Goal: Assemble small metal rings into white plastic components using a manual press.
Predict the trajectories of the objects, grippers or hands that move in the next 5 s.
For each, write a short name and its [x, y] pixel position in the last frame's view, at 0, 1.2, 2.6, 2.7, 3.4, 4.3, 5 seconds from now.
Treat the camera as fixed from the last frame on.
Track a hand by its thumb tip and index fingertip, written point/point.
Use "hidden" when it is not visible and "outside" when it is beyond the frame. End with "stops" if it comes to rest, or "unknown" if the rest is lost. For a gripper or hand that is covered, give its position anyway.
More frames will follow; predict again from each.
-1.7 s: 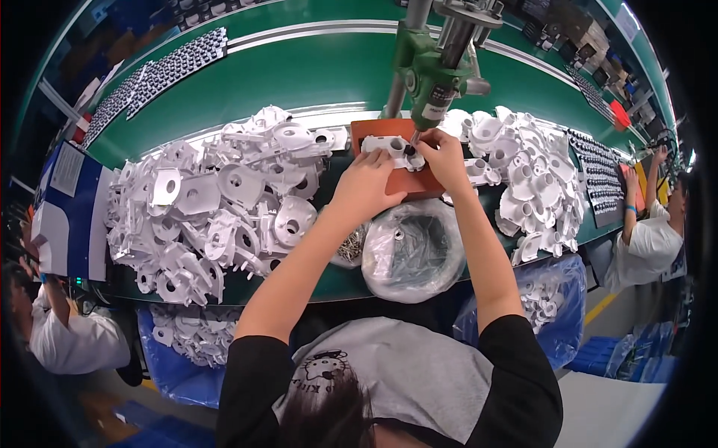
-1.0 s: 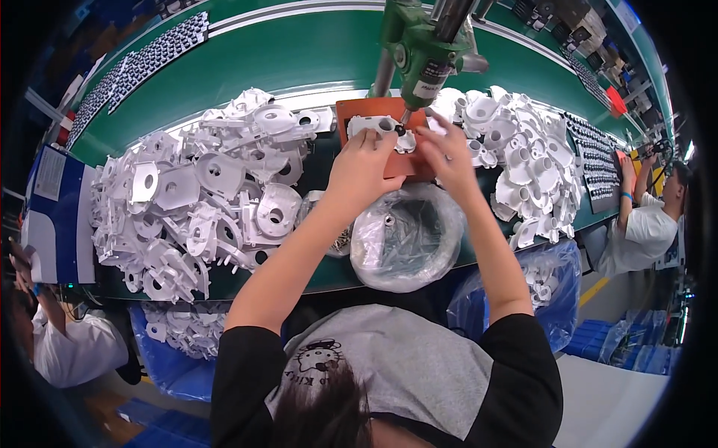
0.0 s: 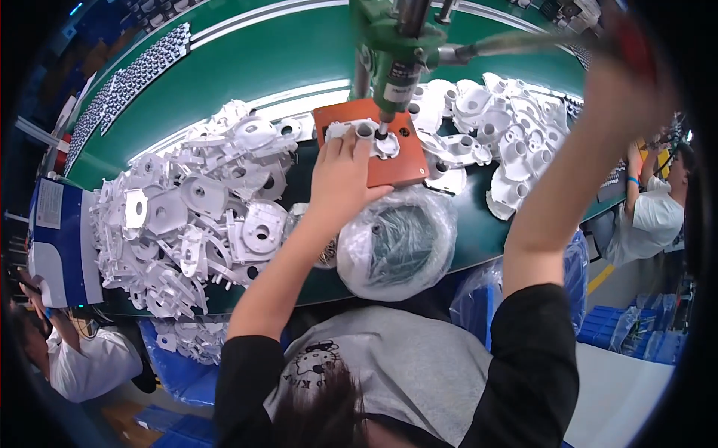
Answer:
white plastic housing with tube: [362, 138] [265, 82] [251, 80] stops
white plastic housing with tube: [462, 149] [442, 151] [478, 145] [484, 156] [376, 240] [354, 253] [359, 206]
white plastic plate with hole: hidden hidden [253, 81] [254, 106] [351, 247] [343, 254] hidden
metal press lever with red grip: [538, 43] [439, 13] stops
left hand: [383, 186]/[364, 140] [283, 79]/[260, 69] [240, 93]/[239, 76] [254, 120]/[259, 101] [331, 255]/[334, 247] [344, 232]/[351, 222] [337, 184]/[335, 191]
right hand: [638, 91]/[634, 79] [448, 151]/[448, 133] [513, 139]/[499, 139] [517, 138]/[498, 138] [357, 182]/[352, 200] [357, 190]/[361, 206] [403, 179]/[398, 181]

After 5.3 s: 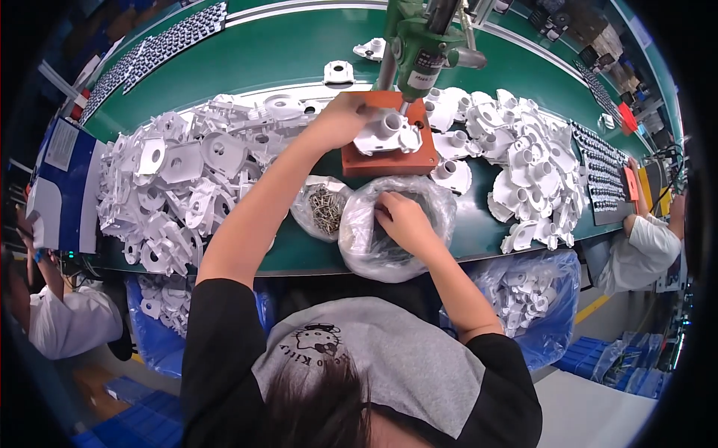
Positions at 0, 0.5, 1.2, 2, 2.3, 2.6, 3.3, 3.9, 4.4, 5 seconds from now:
white plastic housing with tube: [387, 131] [387, 123] [375, 124] stops
white plastic plate with hole: [338, 72] [338, 72] [338, 72] hidden hidden hidden hidden [296, 115] stops
metal press lever with red grip: [467, 22] [467, 22] [467, 22] [467, 22] [467, 22] [467, 22] [467, 22] [467, 22] [467, 22] [461, 1]
small black ring: hidden [426, 140] [394, 120] stops
small metal pin: hidden hidden hidden hidden [332, 206] [421, 146] [376, 126] [401, 119] stops
left hand: [372, 109]/[362, 113] [367, 112]/[363, 95] [356, 130]/[366, 120] [365, 72]/[369, 67] [384, 50]/[385, 40] [402, 69]/[406, 56] [372, 61]/[371, 44] [279, 139]/[292, 97] [385, 175]/[383, 128] [383, 176]/[388, 132]
right hand: [377, 212]/[380, 203] [426, 146]/[423, 136] [379, 158]/[383, 150] [333, 210]/[330, 202] [338, 217]/[341, 209] [425, 149]/[425, 146] [394, 122]/[395, 121] [406, 119]/[405, 110] [402, 118]/[406, 114] [400, 125]/[402, 115]

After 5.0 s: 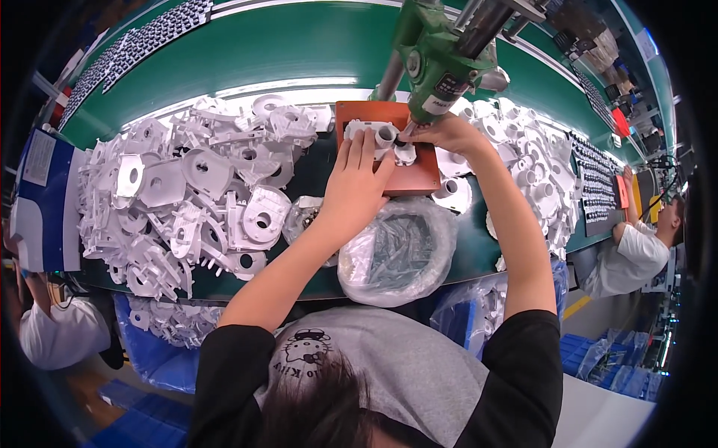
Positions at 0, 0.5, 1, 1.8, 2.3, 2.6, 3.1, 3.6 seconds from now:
white plastic housing with tube: [379, 141] [371, 138] [379, 137] [381, 140] [383, 143] [376, 132] [319, 63] [223, 65]
metal press lever with red grip: [482, 8] outside [557, 69] [513, 53] [495, 39] stops
left hand: [381, 194]/[389, 149] [378, 192]/[384, 147] [379, 194]/[387, 152] [380, 191]/[387, 146] [391, 149]/[380, 115] [387, 132]/[374, 95] [330, 59]/[310, 46] [312, 126]/[295, 100]
right hand: [402, 140]/[404, 128] [458, 16]/[447, 17] unknown

